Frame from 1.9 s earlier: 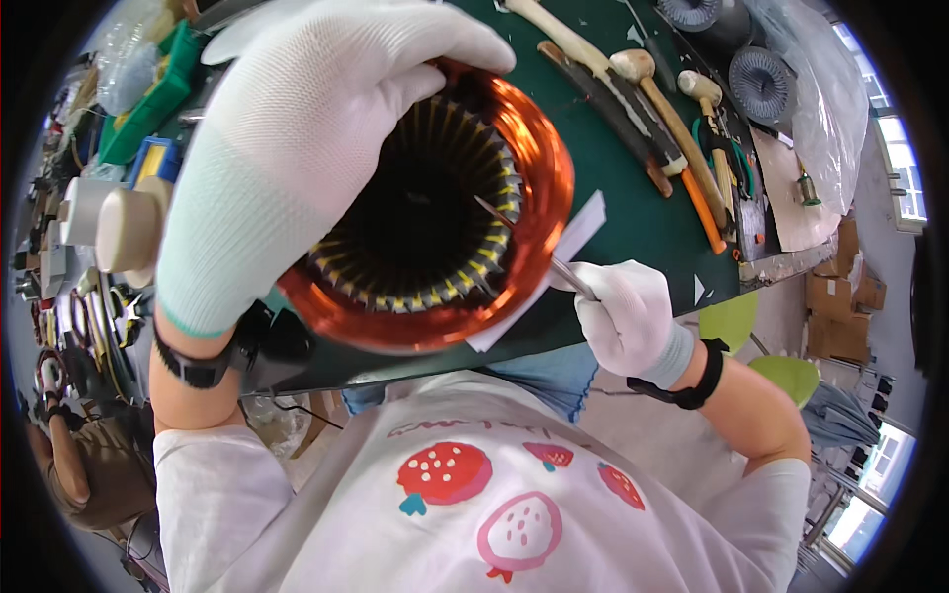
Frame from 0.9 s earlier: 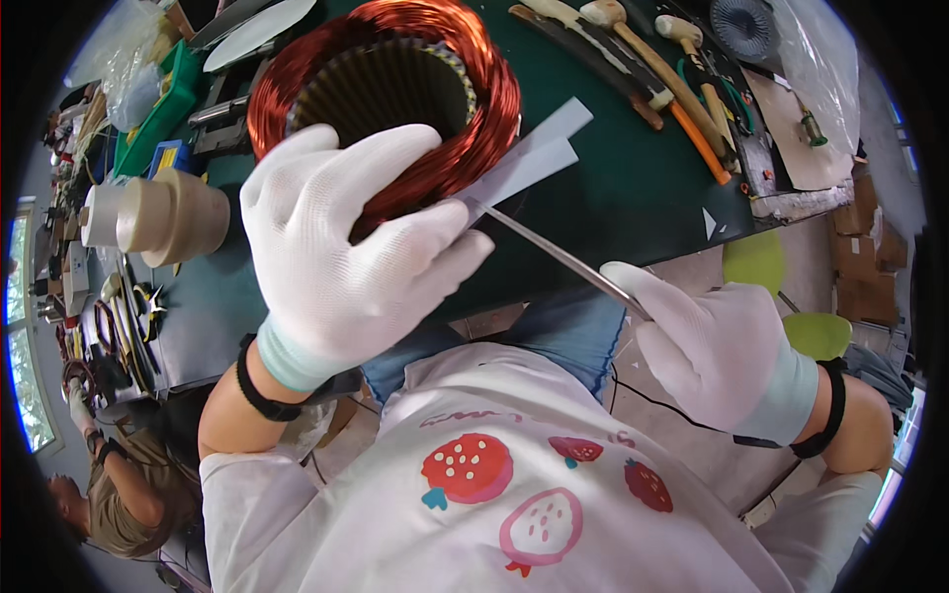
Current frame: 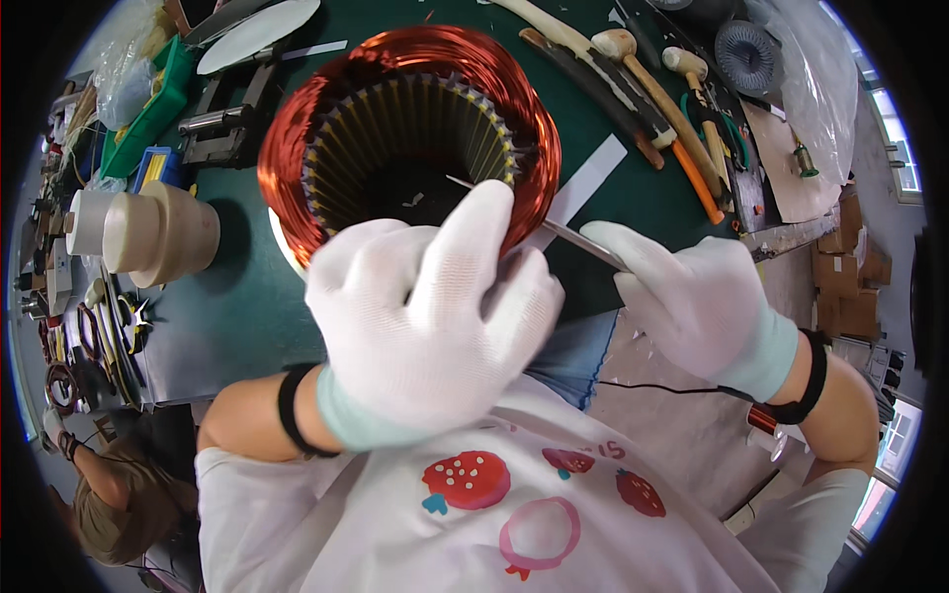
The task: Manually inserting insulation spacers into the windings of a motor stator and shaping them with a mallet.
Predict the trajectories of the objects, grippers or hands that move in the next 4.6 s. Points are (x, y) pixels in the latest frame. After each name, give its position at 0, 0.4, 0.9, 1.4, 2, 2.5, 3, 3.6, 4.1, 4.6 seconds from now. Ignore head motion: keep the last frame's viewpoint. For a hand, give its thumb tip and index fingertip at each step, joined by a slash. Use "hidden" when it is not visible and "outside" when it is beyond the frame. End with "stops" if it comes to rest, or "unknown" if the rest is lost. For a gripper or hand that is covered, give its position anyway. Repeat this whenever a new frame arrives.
motor stator with copper windings: (411, 156) (412, 178) (426, 193) (407, 168) (445, 117) (435, 142) (432, 138) (424, 127) (441, 153) (414, 123)
long pointed metal rod: (601, 252) (619, 273) (599, 327) (596, 241) (640, 229) (646, 319) (625, 359) (624, 268) (590, 284) (587, 264)
white insulation paper strips: (575, 190) (561, 244) (544, 219) (526, 194) (582, 137) (473, 296) (551, 215) (567, 181) (516, 335) (570, 142)
left hand: (490, 278)/(523, 257) (420, 69)/(490, 42) (440, 93)/(507, 60) (406, 56)/(440, 22) (521, 207)/(527, 193) (367, 296)/(392, 273) (475, 253)/(468, 271) (514, 243)/(517, 254) (478, 63)/(521, 39) (485, 264)/(502, 256)
right hand: (637, 280)/(605, 233) (668, 323)/(638, 275) (588, 336)/(566, 317) (631, 286)/(614, 253) (669, 261)/(652, 231) (673, 395)/(656, 343) (659, 428)/(645, 376) (655, 318)/(635, 267) (586, 289)/(560, 257) (606, 307)/(581, 255)

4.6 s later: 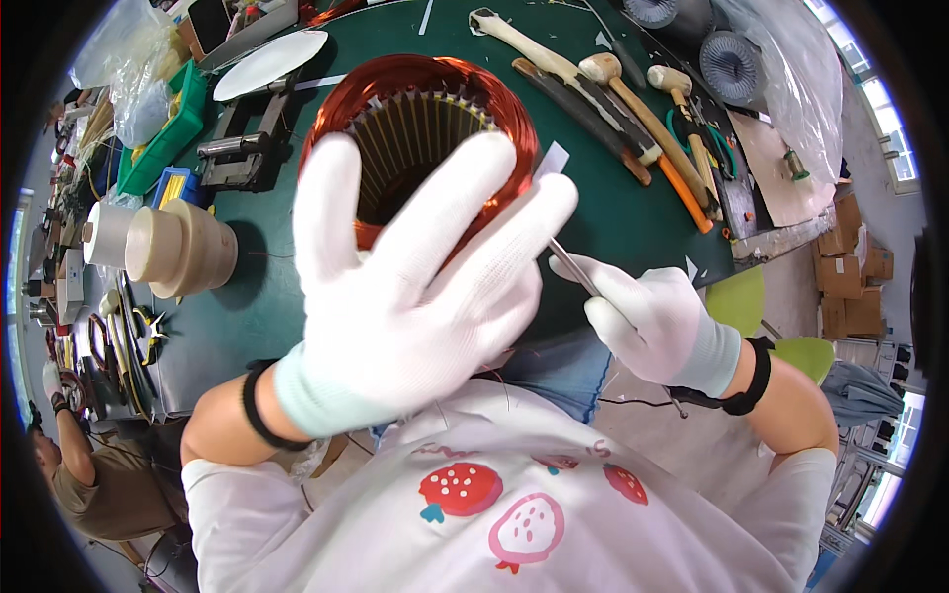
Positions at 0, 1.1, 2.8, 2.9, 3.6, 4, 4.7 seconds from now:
motor stator with copper windings: (420, 153) (427, 154) (440, 197) (438, 200) (413, 179) (462, 176) (419, 158)
long pointed metal rod: (578, 274) (587, 282) (583, 300) (576, 298) (562, 279) (580, 255) (584, 352)
white insulation paper strips: (550, 163) (551, 214) (552, 284) (550, 288) (500, 245) (502, 221) (470, 257)
left hand: (483, 272)/(496, 263) (488, 259)/(492, 259) (413, 93)/(452, 70) (413, 91)/(453, 69) (409, 86)/(445, 64) (433, 147)/(459, 92) (380, 286)/(405, 265)
right hand: (597, 313)/(572, 266) (605, 335)/(586, 283) (590, 318)/(572, 279) (581, 314)/(563, 280) (587, 338)/(579, 321) (600, 286)/(588, 262) (618, 392)/(601, 356)

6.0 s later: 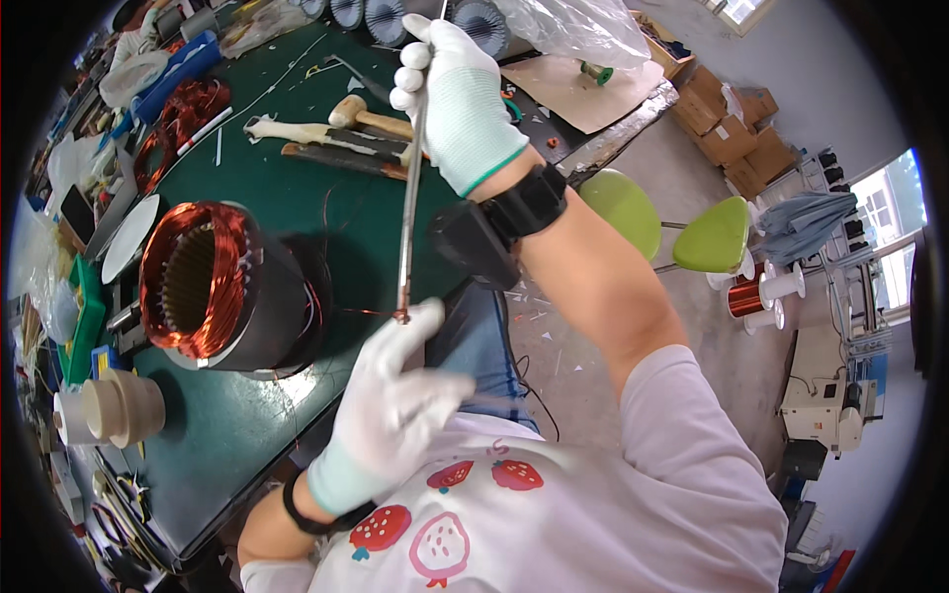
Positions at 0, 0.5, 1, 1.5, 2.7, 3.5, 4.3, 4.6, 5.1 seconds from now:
motor stator with copper windings: (230, 286) (230, 286) (230, 286) (212, 280) (238, 287) (214, 273) (203, 275) (233, 283) (199, 275)
long pointed metal rod: (414, 163) (425, 148) (442, 126) (393, 323) (361, 296) (401, 304) (327, 315) (340, 302) (388, 341)
white insulation paper strips: hidden (545, 321) (348, 349) (280, 289) (334, 303) (258, 316) (286, 261) (307, 307) (281, 269)
left hand: (449, 400)/(455, 381) (492, 317)/(503, 309) (307, 400)/(300, 374) (234, 346)/(250, 328) (209, 215)/(221, 186) (218, 360)/(211, 343) (263, 338)/(250, 324) (225, 191)/(224, 146) (255, 339)/(247, 319)
right hand: (433, 25)/(405, 23) (352, 25)/(347, 10) (428, 122)/(392, 117) (446, 343)/(407, 330) (380, 315)/(350, 302) (428, 336)/(408, 328) (360, 333)/(330, 318) (364, 305)/(328, 299) (436, 353)/(392, 365)

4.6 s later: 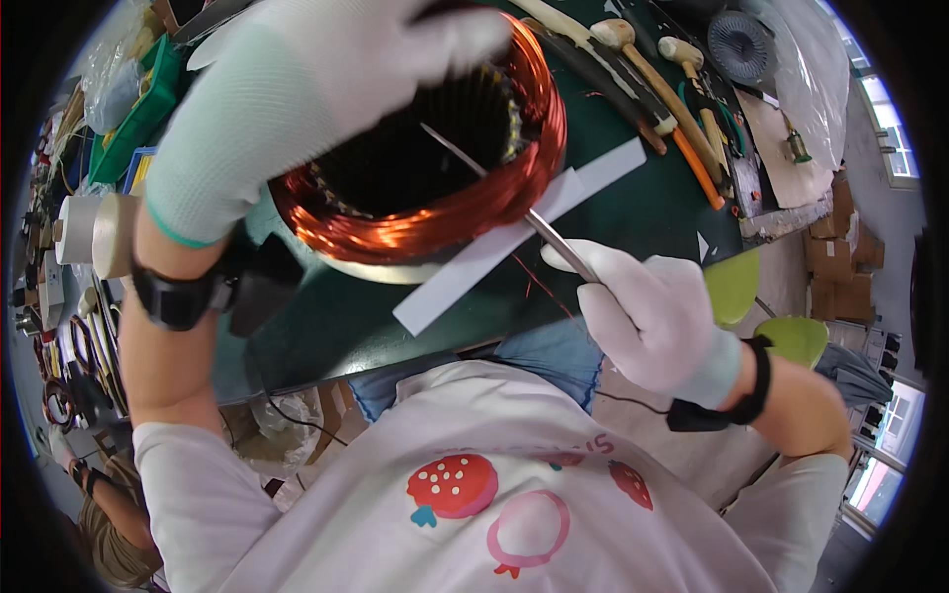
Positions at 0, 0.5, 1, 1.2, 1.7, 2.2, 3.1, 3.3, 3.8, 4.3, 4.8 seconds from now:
motor stator with copper windings: (423, 148) (413, 118) (409, 134) (409, 134) (409, 134) (409, 134) (409, 134) (409, 134) (409, 134) (409, 134) (450, 107)
long pointed metal rod: (569, 255) (603, 331) (748, 292) (807, 312) (729, 286) (745, 315) (775, 310) (748, 333) (741, 329) (723, 321) (699, 276)
white insulation paper strips: (519, 234) (551, 186) (508, 204) (396, 158) (631, 285) (674, 313) (709, 365) (696, 337) (692, 315) hidden hidden
left hand: (514, 28)/outside (444, 249)/(483, 234) (410, 274)/(400, 278) (296, 263)/(297, 231) (510, 344)/(544, 257) (635, 341)/(642, 311) (669, 372)/(719, 355) (655, 344)/(716, 320) (636, 337)/(728, 271) (628, 339)/(676, 300) (435, 118)/(456, 120)
right hand: (597, 277)/(558, 244) (645, 372)/(590, 357) (833, 338)/(795, 366) (842, 287)/(794, 311) (670, 334)/(672, 271) (672, 303)/(685, 302) (740, 308)/(734, 261) (690, 347)/(702, 290) (685, 323)/(699, 293) (675, 323)/(678, 302) (743, 301)/(713, 294)

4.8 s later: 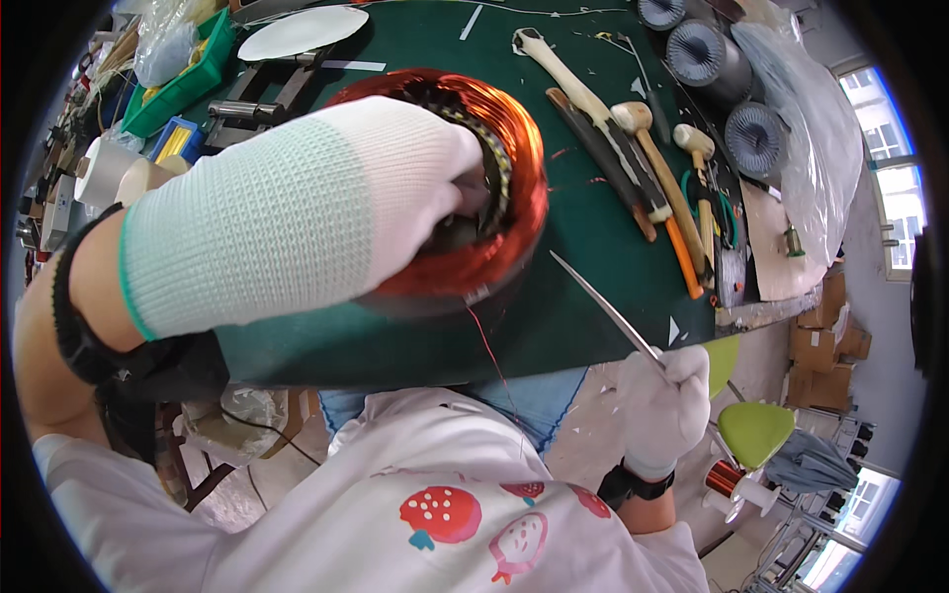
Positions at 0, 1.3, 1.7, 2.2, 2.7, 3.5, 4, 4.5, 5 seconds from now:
motor stator with copper windings: (445, 190) (423, 196) (407, 200) (409, 199) (417, 209) (448, 213) (451, 194) (449, 192) (465, 197)
long pointed metal rod: (652, 356) (604, 342) (616, 338) (608, 346) (665, 274) (606, 415) (620, 380) (621, 372) (683, 323)
white insulation paper strips: hidden hidden (472, 224) hidden hidden (492, 215) hidden hidden hidden
left hand: (430, 197)/(449, 198) (408, 217)/(417, 199) (401, 278)/(451, 238) (399, 275)/(433, 258) (419, 193)/(449, 173) (458, 200)/(462, 199) (523, 229)/(519, 248) (450, 245)/(469, 240) (456, 177)/(482, 171)
right hand: (691, 383)/(664, 373) (667, 365)/(638, 369) (675, 350)/(637, 363) (661, 355)/(635, 369) (755, 284)/(716, 288) (684, 465)/(606, 459) (670, 429)/(617, 423) (676, 408)/(622, 422) (739, 355)/(697, 358)

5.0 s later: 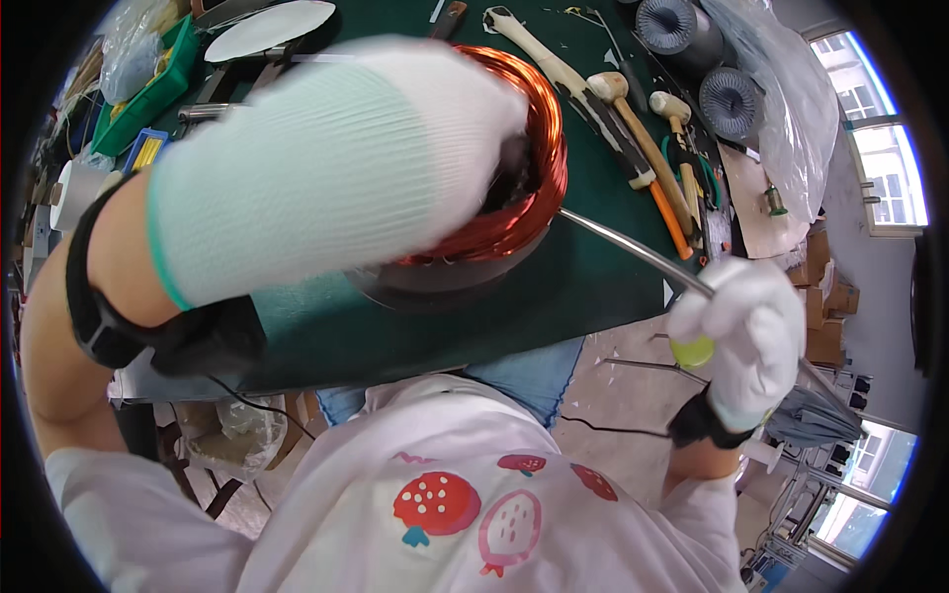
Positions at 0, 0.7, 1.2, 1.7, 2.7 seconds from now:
motor stator with copper windings: (460, 170) (434, 182) (429, 167) (432, 148) (446, 179)
long pointed metal rod: (694, 285) (609, 381) (632, 312) (629, 309) (667, 283)
left hand: (450, 150)/(475, 143) (426, 175)/(443, 169) (442, 174)/(444, 186) (453, 212)/(475, 175) (243, 82)/outside
right hand: (753, 312)/(711, 319) (677, 428)/(620, 435) (683, 329)/(644, 355) (689, 317)/(644, 348) (687, 272)/(666, 261)

